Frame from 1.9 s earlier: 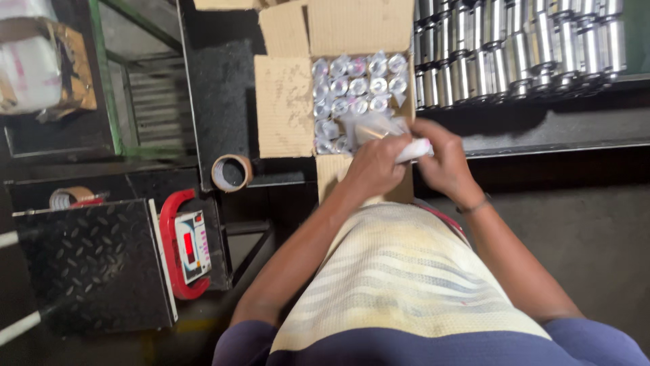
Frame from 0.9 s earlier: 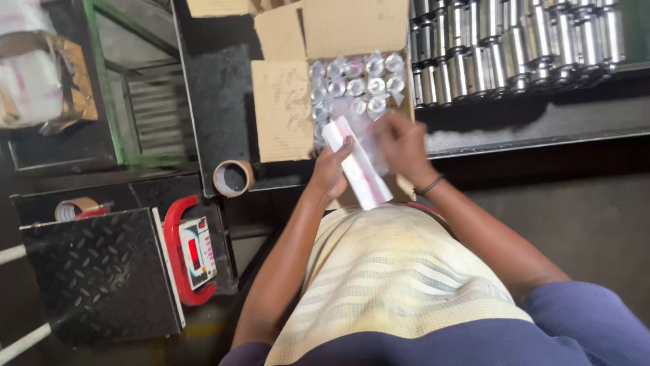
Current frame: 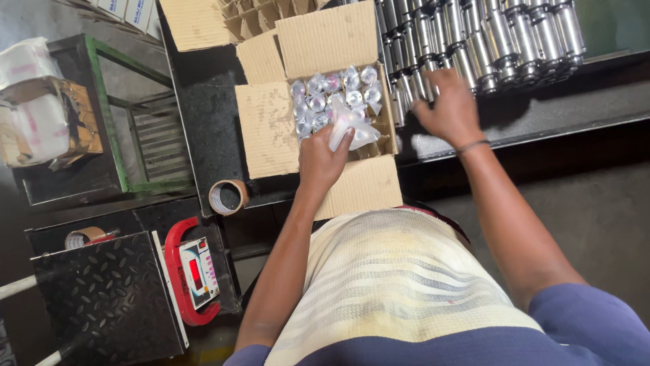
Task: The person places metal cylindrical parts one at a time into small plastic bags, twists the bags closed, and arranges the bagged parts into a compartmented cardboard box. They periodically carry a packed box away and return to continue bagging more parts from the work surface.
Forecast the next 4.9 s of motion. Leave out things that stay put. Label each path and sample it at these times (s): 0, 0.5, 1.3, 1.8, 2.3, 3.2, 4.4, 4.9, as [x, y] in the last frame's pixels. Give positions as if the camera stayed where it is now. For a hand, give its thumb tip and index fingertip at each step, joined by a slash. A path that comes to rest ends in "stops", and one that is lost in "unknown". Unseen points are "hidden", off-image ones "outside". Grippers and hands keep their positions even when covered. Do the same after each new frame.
bundle of small plastic bags: [338, 134] [333, 137] [317, 187] [337, 168] [328, 138] [318, 187] [334, 136] [334, 140]
shiny metal cylinder: [398, 106] [403, 107] [356, 161] hidden hidden hidden hidden hidden
shiny metal cylinder: hidden hidden hidden hidden [521, 64] [350, 137] hidden hidden
shiny metal cylinder: hidden hidden hidden hidden hidden hidden [461, 66] [402, 119]
small clear plastic bag: [359, 129] [359, 132] [354, 160] hidden hidden hidden hidden hidden
small clear plastic bag: hidden hidden hidden [376, 141] [359, 134] [350, 137] hidden hidden
left hand: [352, 130]/[343, 133] [347, 131]/[341, 137] [313, 155]/[318, 154] [351, 144]/[353, 139] [346, 140]/[338, 142] [321, 156]/[324, 161] [347, 136]/[341, 144] [351, 134]/[340, 145]
right hand: [421, 104]/[430, 85] [410, 119]/[405, 127] [374, 168]/[364, 140] [378, 142]/[382, 142] [485, 78]/[514, 63] [350, 152]/[349, 133] [449, 87]/[471, 79] [394, 129]/[401, 127]

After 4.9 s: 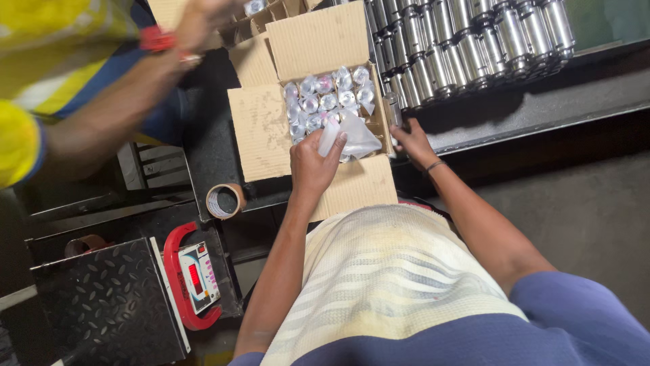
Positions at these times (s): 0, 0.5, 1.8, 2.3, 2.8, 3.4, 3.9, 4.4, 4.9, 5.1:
bundle of small plastic bags: [328, 140] [374, 154] [360, 140] [340, 131] [333, 163] [338, 164] [346, 138] [341, 134] [330, 177] [329, 182]
shiny metal cylinder: [396, 117] [357, 135] hidden hidden [356, 152] stops
shiny metal cylinder: hidden hidden hidden [429, 69] [372, 139] hidden hidden [375, 148] stops
shiny metal cylinder: hidden hidden hidden hidden hidden hidden hidden [401, 128] [367, 126] [377, 131]
small clear plastic bag: [356, 136] [340, 130] hidden hidden [356, 152] stops
small clear plastic bag: hidden hidden [379, 145] [365, 136] [369, 138] hidden hidden [375, 148] stops
small clear plastic bag: hidden hidden hidden hidden hidden [352, 168] [371, 149] [364, 126] [365, 126] [377, 131]
left hand: [344, 133]/[335, 145] [368, 138]/[364, 135] [371, 141]/[360, 135] [352, 128]/[347, 134] [337, 132]/[339, 130] [338, 144]/[342, 136] [359, 140]/[348, 139] [356, 133]/[353, 135] [332, 144]/[336, 149] [333, 153]/[337, 158]
right hand: [388, 128]/[395, 125] [387, 152]/[387, 129] [381, 154]/[381, 125] [433, 84]/[438, 100] [376, 144]/[377, 129] [361, 144]/[364, 133] [398, 136]/[395, 106] [426, 119]/[414, 125] [375, 143]/[373, 124] [380, 142]/[368, 125]

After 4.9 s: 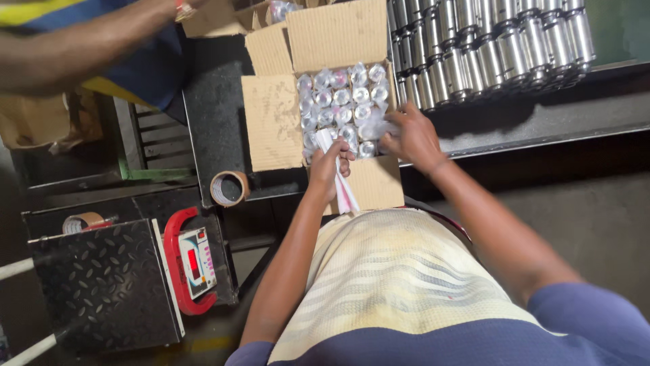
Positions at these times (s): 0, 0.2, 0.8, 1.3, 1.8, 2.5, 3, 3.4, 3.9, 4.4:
compartmented cardboard box: [346, 113] [346, 113] [346, 113] [346, 113] [346, 113] [346, 113] [346, 113] [346, 113] [346, 134] [325, 178]
bundle of small plastic bags: [337, 173] [335, 177] [328, 186] [334, 167] [365, 129] [368, 137] [327, 175] [302, 186] [300, 182] [235, 186]
shiny metal cylinder: [379, 124] [387, 131] [389, 130] [386, 130] [386, 130] [386, 130] [386, 130] [386, 130] [382, 140] hidden
shiny metal cylinder: hidden hidden hidden hidden hidden [377, 136] [385, 115] [386, 109] [383, 121] hidden
small clear plastic bag: [377, 124] [387, 131] [389, 130] [386, 130] [386, 130] [386, 130] [386, 130] [386, 130] [382, 140] hidden
small clear plastic bag: hidden hidden hidden hidden [375, 155] [351, 115] [385, 115] [386, 109] [383, 121] hidden
left hand: [342, 140]/[346, 145] [342, 148]/[345, 154] [331, 155]/[334, 161] [345, 144]/[348, 139] [375, 133]/[369, 128] [367, 141]/[370, 132] [335, 148]/[339, 153] [313, 187]/[303, 179] [318, 170]/[313, 176] [276, 182]/[227, 161]
right hand: [385, 142]/[385, 123] [389, 142]/[379, 124] [395, 127]/[389, 116] [373, 130]/[374, 114] [383, 143]/[383, 120] [400, 144]/[396, 137] [386, 122]/[388, 107] [383, 118]/[402, 106] [396, 164]/[402, 176] [343, 189]/[348, 160]

